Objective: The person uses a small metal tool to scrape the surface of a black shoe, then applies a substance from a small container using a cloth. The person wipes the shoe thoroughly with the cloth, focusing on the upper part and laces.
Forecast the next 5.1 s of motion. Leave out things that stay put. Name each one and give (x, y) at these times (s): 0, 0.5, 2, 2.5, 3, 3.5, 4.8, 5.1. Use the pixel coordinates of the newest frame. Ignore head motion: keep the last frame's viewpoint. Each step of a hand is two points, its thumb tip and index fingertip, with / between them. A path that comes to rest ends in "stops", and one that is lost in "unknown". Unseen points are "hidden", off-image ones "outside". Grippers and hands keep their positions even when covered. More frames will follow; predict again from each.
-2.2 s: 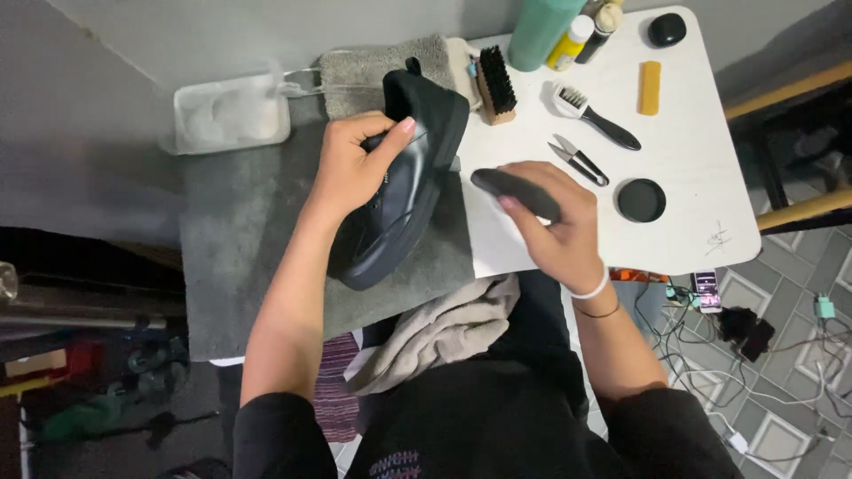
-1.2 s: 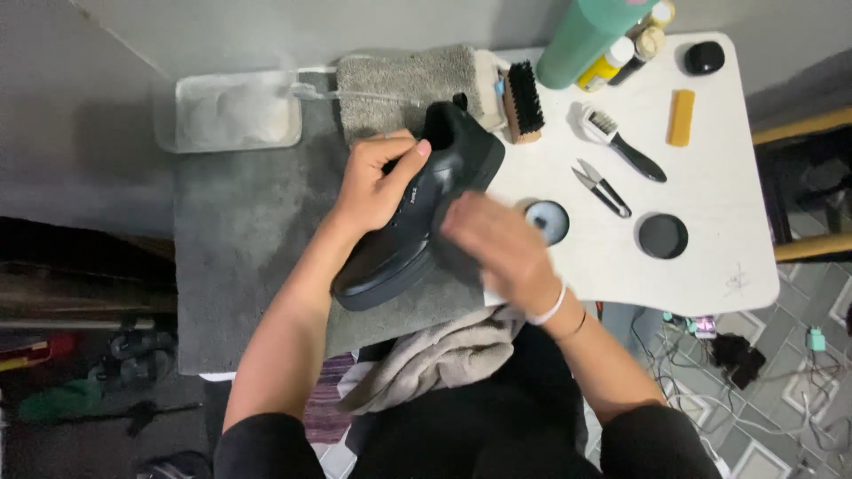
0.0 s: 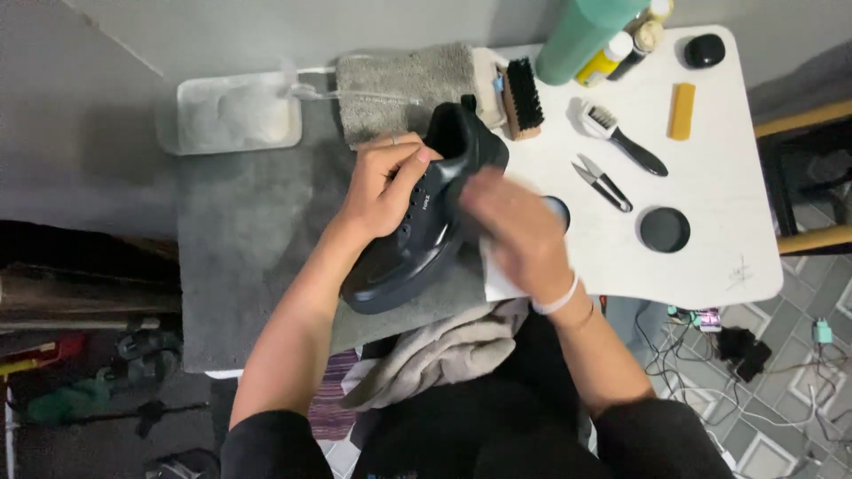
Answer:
round black sponge pad: (485, 213) (474, 206) (471, 223) (464, 213) (567, 210) (550, 237) (463, 223) (464, 240)
left hand: (425, 136)/(438, 173) (411, 132)/(449, 160) (397, 139)/(442, 160) (388, 148)/(447, 158) (391, 147)/(450, 163) (395, 146)/(447, 162) (419, 152)/(443, 161) (405, 157)/(439, 162)
right hand: (495, 237)/(460, 194) (484, 242)/(455, 194) (481, 277)/(439, 217) (477, 255)/(432, 212) (577, 209)/(556, 190) (561, 242)/(544, 221) (481, 272)/(445, 217) (488, 290)/(442, 232)

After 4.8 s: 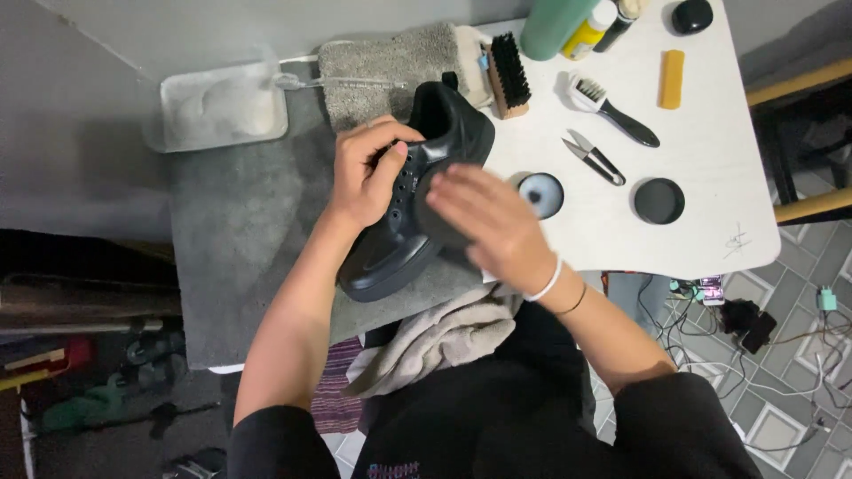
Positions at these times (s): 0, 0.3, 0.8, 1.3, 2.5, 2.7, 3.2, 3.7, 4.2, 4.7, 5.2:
round black sponge pad: (449, 202) (450, 218) (448, 183) (433, 182) (446, 211) (444, 243) (451, 269) (438, 275) (466, 265) (488, 160) (485, 148)
left hand: (400, 134)/(425, 141) (387, 140)/(421, 144) (379, 140)/(425, 131) (378, 146)/(422, 128) (376, 142)/(428, 130) (376, 139)/(426, 138) (389, 138)/(430, 145) (391, 136)/(425, 147) (400, 130)/(428, 146) (401, 120)/(421, 138) (395, 125)/(414, 138)
right hand: (469, 250)/(430, 197) (476, 266)/(428, 212) (456, 204)/(425, 180) (449, 202)/(412, 186) (455, 230)/(414, 203) (470, 278)/(415, 244) (477, 313)/(422, 257) (458, 316)/(410, 271) (479, 306)/(430, 240) (499, 169)/(478, 138) (501, 185)/(472, 133)

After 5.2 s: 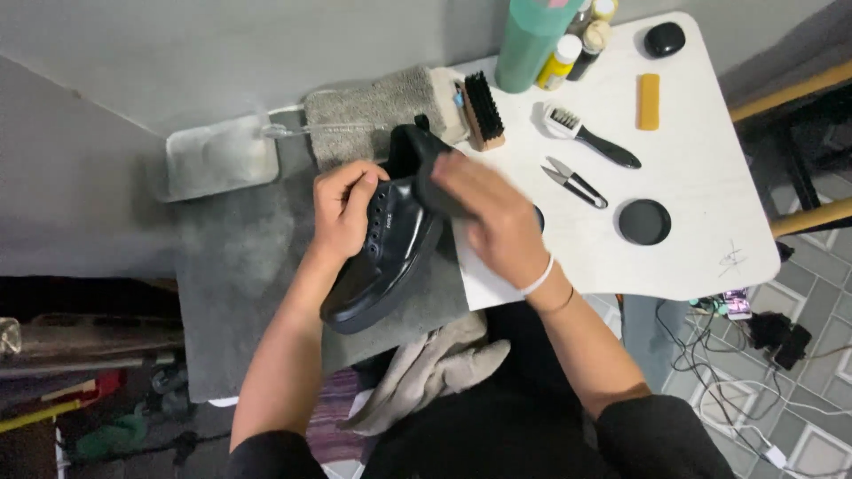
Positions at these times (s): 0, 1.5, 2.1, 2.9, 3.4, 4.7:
round black sponge pad: (446, 185) (562, 208) (438, 268) (410, 299) (414, 277) (430, 290)
left hand: (368, 164)/(389, 174) (365, 160)/(386, 177) (397, 185)/(396, 196) (414, 198)/(414, 199) (403, 195)/(414, 197) (376, 186)/(405, 195)
right hand: (461, 220)/(435, 170) (559, 200)/(546, 197) (440, 290)/(420, 251) (403, 298)/(389, 292) (404, 276)/(393, 272) (427, 293)/(411, 273)

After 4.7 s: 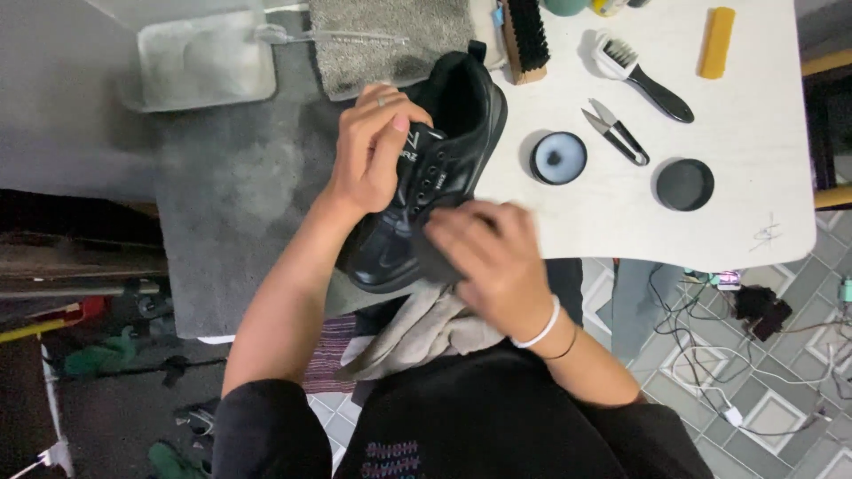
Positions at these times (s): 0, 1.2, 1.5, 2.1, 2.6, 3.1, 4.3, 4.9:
black leather shoe: (426, 173) (425, 176) (423, 176) (423, 175) (419, 168) (404, 162) stops
round black sponge pad: (450, 245) (410, 285) (441, 267) (457, 252) (451, 229) (449, 160) (450, 157) (431, 174)
left hand: (402, 116)/(430, 132) (401, 119)/(431, 133) (407, 123)/(436, 134) (402, 118)/(430, 131) (381, 91)/(395, 133) (369, 82)/(372, 127) (356, 83)/(379, 125) (357, 85)/(379, 123)
right hand: (446, 248)/(430, 224) (402, 287)/(388, 284) (428, 319)/(420, 254) (446, 277)/(446, 241) (473, 281)/(422, 225) (461, 212)/(419, 149) (462, 170)/(417, 144) (441, 203)/(400, 160)

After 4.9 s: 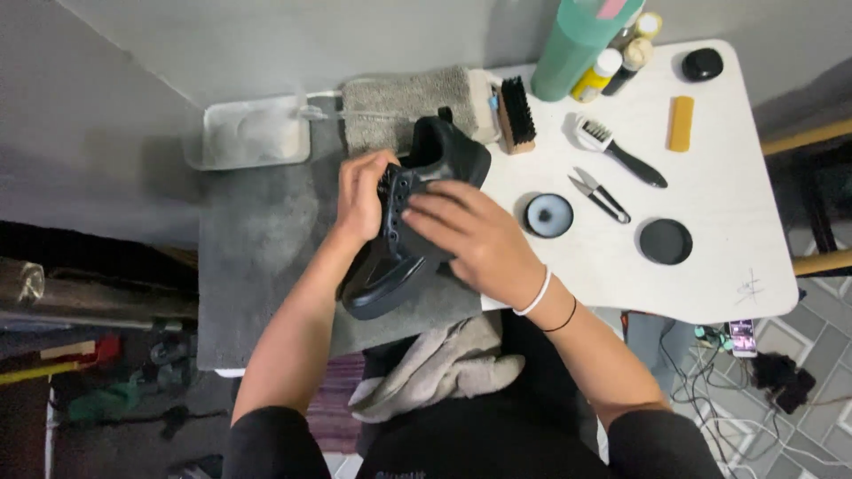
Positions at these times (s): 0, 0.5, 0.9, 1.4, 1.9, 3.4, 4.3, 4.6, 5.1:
round black sponge pad: (434, 224) (426, 216) (442, 245) (466, 208) (428, 283) (550, 230) (611, 207) (535, 226) (412, 296)
left hand: (377, 154)/(393, 184) (373, 156)/(398, 186) (374, 155)/(398, 189) (367, 151)/(382, 184) (372, 149)/(390, 187) (378, 153)/(401, 190) (377, 154)/(399, 191) (378, 158)/(397, 189) (402, 160)/(397, 199)
right hand: (442, 247)/(408, 213) (429, 243)/(398, 214) (460, 253)/(410, 241) (477, 229)/(443, 196) (444, 313)/(398, 275) (569, 238)/(547, 213) (640, 186)/(604, 188) (538, 220)/(524, 208) (416, 301)/(385, 290)

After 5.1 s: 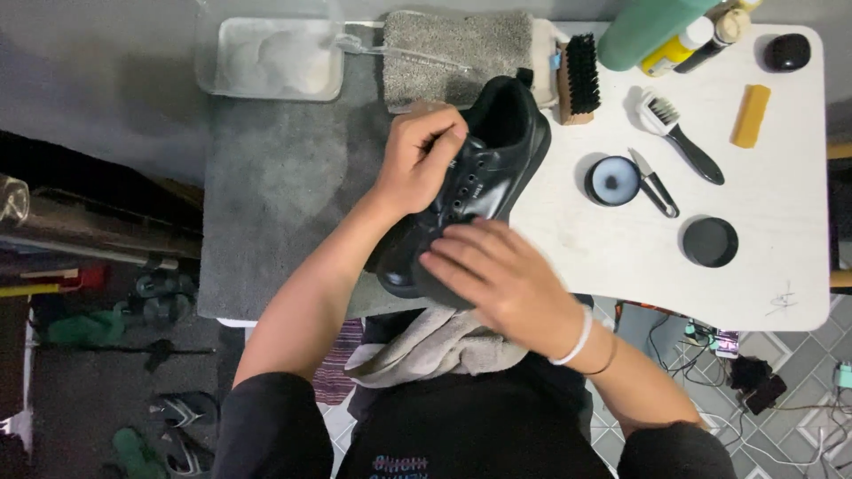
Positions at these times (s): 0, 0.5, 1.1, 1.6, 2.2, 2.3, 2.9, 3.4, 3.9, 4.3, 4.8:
round black sponge pad: (453, 269) (442, 276) (432, 268) (440, 262) (437, 265) (446, 254) (435, 284) (425, 281) (456, 279) (485, 254) (513, 196)
left hand: (465, 112)/(450, 158) (469, 118)/(452, 163) (470, 119)/(457, 163) (482, 121)/(461, 166) (480, 123)/(460, 165) (478, 121)/(460, 167) (482, 139)/(474, 161) (480, 135)/(466, 161) (484, 141)/(473, 164) (477, 133)/(458, 161) (444, 118)/(420, 139)
right hand: (456, 275)/(423, 259) (439, 293)/(417, 276) (427, 288)/(406, 272) (440, 279)/(417, 263) (441, 292)/(417, 272) (451, 271)/(426, 251) (478, 292)/(410, 282) (452, 275)/(397, 279) (480, 283)/(429, 276) (497, 306)/(456, 253) (519, 236)/(491, 188)

